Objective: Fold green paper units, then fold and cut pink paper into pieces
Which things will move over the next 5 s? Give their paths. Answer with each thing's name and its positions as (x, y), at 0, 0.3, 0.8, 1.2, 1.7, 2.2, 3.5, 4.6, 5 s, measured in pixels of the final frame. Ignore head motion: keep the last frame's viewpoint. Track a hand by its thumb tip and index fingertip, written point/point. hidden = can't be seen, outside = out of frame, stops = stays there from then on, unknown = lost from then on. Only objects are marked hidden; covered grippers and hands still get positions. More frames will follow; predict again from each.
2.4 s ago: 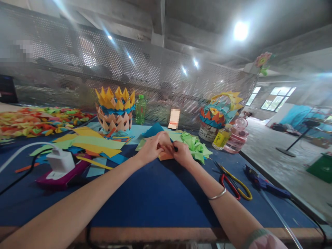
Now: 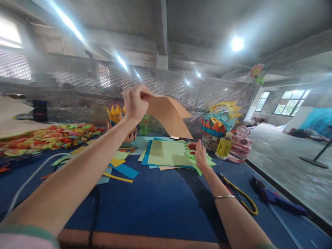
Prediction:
bunch of pink paper sheets: (167, 113) (167, 135) (162, 152) (164, 152) (160, 149) (158, 149) (158, 150) (155, 143) (153, 150)
left hand: (148, 95)/(150, 94) (146, 139)/(151, 138) (135, 157)/(143, 151) (142, 159)/(147, 144) (139, 154)/(136, 151) (146, 154)/(145, 148) (150, 150)/(150, 158) (146, 153)/(140, 145) (130, 134)/(139, 149)
right hand: (200, 138)/(189, 146) (199, 138)/(190, 144) (182, 144)/(178, 148) (164, 160)/(158, 157) (168, 156)/(166, 161) (170, 157)/(168, 144) (159, 159)/(162, 162) (168, 153)/(167, 151) (158, 164)/(151, 161)

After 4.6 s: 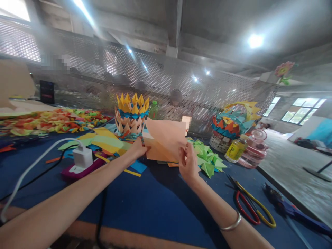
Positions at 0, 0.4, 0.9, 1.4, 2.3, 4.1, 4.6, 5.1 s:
bunch of pink paper sheets: (166, 138) (164, 144) (158, 154) (170, 147) (171, 146) (172, 138) (170, 130) (171, 130)
left hand: (155, 147)/(148, 138) (141, 125)/(149, 141) (151, 147)/(149, 143) (148, 137)/(146, 137) (146, 139)/(145, 136) unknown
right hand: (181, 149)/(180, 147) (170, 160)/(163, 157) (174, 155)/(174, 144) (195, 141)/(204, 129) (200, 140)/(199, 137) (188, 149)/(187, 145) (187, 148)/(187, 146) (191, 145)/(190, 142)

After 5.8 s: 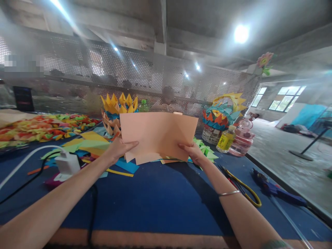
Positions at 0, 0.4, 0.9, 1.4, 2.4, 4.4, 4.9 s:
bunch of pink paper sheets: (158, 136) (159, 134) (159, 145) (159, 142) (164, 160) (188, 207) (182, 202)

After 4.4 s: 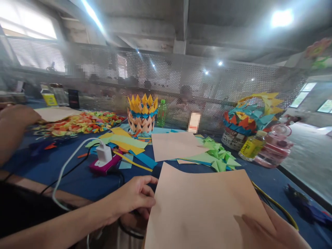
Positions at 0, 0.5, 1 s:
bunch of pink paper sheets: (205, 210) (199, 203) (196, 201)
left hand: (159, 206)/(161, 187) (154, 199)/(157, 185) (154, 194)/(158, 179)

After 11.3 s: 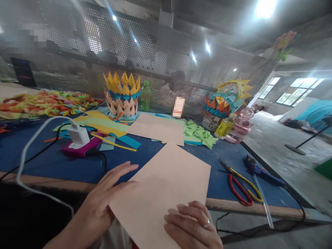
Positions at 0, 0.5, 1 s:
bunch of pink paper sheets: (166, 194) (166, 184) (168, 188)
right hand: (182, 240)/(169, 227) (195, 228)/(184, 208) (206, 216)/(194, 195)

